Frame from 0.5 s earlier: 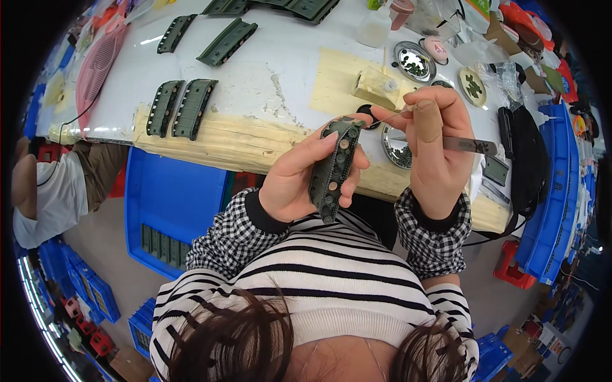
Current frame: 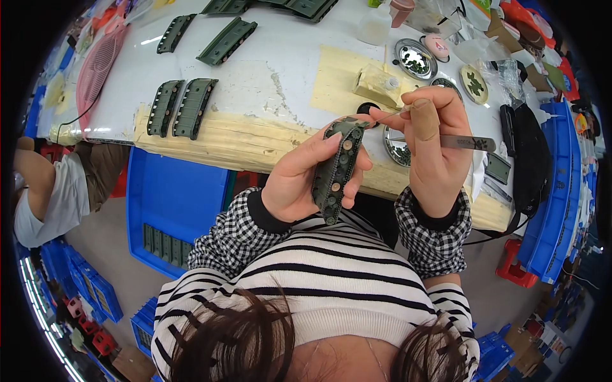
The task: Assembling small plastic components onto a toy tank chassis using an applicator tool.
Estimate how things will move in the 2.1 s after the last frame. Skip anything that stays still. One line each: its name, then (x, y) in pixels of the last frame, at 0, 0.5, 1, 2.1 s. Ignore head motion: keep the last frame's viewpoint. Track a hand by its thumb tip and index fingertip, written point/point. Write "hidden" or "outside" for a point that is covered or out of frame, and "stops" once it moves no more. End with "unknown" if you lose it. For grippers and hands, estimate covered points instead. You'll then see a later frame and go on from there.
green toy tank chassis: (337, 170) (333, 140) (331, 148) (348, 147)
metal tweezers: (452, 141) (427, 100) hidden (435, 94)
thin applicator stick: (397, 112) (397, 80) hidden (405, 78)
left hand: (327, 130)/(365, 117) (327, 123)/(339, 91) (343, 154)/(354, 113) (331, 150)/(353, 119)
right hand: (420, 103)/(406, 95) (412, 82)/(412, 72) (419, 94)/(420, 89) (421, 76)/(421, 67)

